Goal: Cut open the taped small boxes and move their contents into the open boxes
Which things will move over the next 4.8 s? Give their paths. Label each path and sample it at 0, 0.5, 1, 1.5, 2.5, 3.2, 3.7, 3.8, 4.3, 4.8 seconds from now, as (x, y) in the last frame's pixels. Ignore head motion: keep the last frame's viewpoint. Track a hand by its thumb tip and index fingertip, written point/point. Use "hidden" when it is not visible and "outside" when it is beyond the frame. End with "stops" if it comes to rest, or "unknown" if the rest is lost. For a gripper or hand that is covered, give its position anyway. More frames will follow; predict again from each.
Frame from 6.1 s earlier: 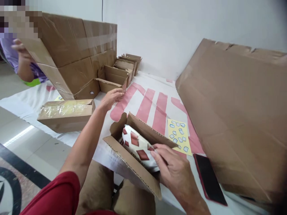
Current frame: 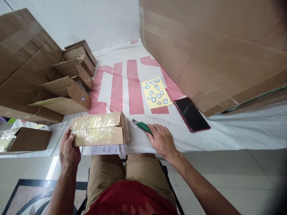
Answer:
green utility knife: (143, 127) (151, 132) (151, 132) (151, 132) (114, 110) (95, 119) (149, 120) (160, 120) (155, 126) (150, 132)
small blue-edged label sticker: (128, 125) (130, 122) (166, 93) (169, 95) hidden hidden hidden hidden hidden hidden
right hand: (149, 132)/(147, 127) (130, 124)/(127, 126) (168, 97)/(168, 100) (163, 92)/(167, 90) (106, 117)/(108, 112) (90, 122)/(99, 123) unknown

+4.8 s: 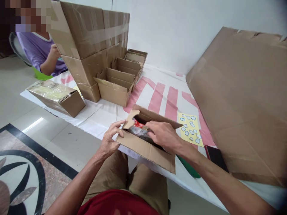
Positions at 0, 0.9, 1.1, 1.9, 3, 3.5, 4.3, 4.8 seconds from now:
small taped cardboard box: (149, 139) hidden hidden (153, 127) (153, 127) (153, 127) (101, 106) (96, 101)
red rice cracker bag: (141, 130) (145, 152) (143, 129) hidden (108, 99) (114, 96) stops
left hand: (123, 136)/(122, 138) (109, 133)/(124, 138) (113, 137)/(124, 122) outside (107, 101)/(103, 100) unknown
right hand: (150, 131)/(147, 130) (178, 143)/(173, 148) (192, 149)/(201, 119) unknown

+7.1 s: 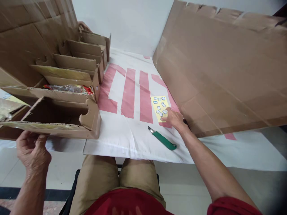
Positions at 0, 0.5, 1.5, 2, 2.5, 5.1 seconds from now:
small taped cardboard box: (58, 116) (72, 116) (77, 96) (78, 84) (87, 71) (86, 66)
left hand: (53, 132)/(39, 127) (58, 135)/(43, 134) (77, 110)/(65, 108) unknown
right hand: (163, 114)/(167, 114) (97, 138)/(100, 112) (94, 114)/(98, 98) (96, 101)/(99, 88) (100, 87)/(103, 79) (161, 137)/(160, 134)

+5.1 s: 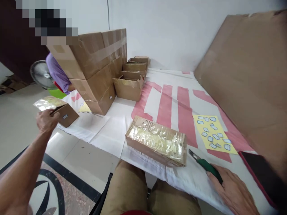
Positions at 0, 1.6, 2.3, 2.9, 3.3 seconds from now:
green utility knife: (207, 167) (223, 162) (146, 128) (149, 134) (218, 155)
right hand: (207, 169)/(205, 166) (212, 162)/(198, 153) (151, 130)/(152, 132) (161, 136)/(161, 141) (215, 155)/(214, 159)

